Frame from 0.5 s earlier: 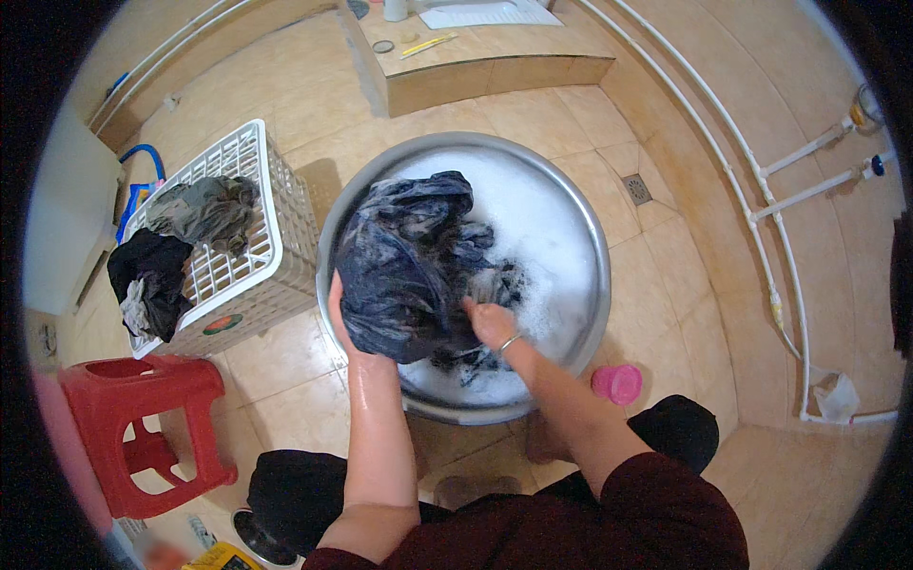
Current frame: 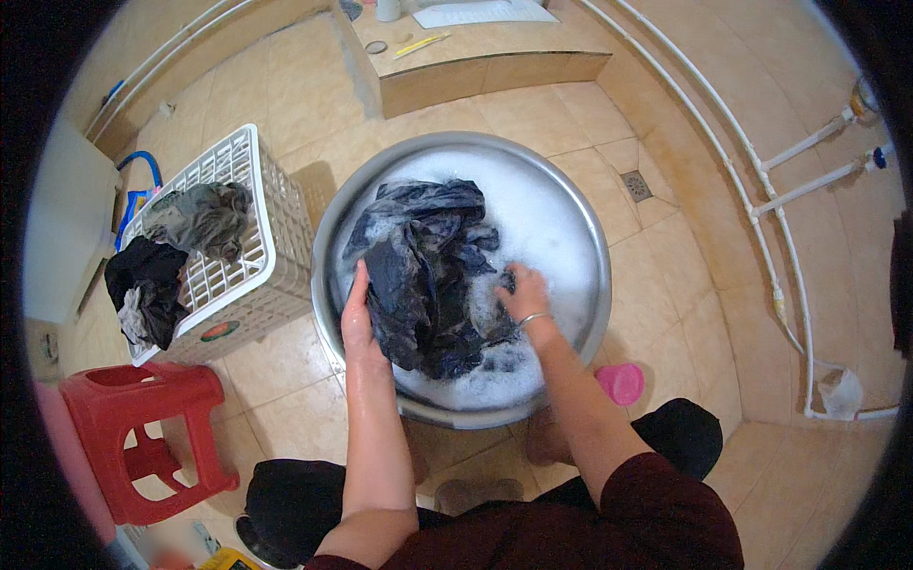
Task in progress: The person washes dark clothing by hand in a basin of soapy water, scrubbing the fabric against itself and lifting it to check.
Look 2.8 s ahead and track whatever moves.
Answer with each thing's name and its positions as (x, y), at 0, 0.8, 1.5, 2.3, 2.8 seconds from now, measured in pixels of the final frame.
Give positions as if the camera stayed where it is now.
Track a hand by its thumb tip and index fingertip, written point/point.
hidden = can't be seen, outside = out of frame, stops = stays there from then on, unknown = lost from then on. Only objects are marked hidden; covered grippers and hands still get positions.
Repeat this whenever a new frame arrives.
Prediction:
large dark navy garment: (421, 274) (409, 270) (399, 270) (388, 274) (419, 267)
small black garment: (498, 302) (498, 247) (485, 267) (496, 266) (501, 282)
left hand: (363, 263)/(389, 253) (355, 264)/(381, 250) (349, 272)/(372, 257) (316, 265)/(355, 221) (355, 256)/(384, 220)
right hand: (491, 298)/(507, 277) (506, 190)/(536, 183) (502, 217)/(504, 217) (470, 351)/(471, 347) (506, 273)/(506, 259)

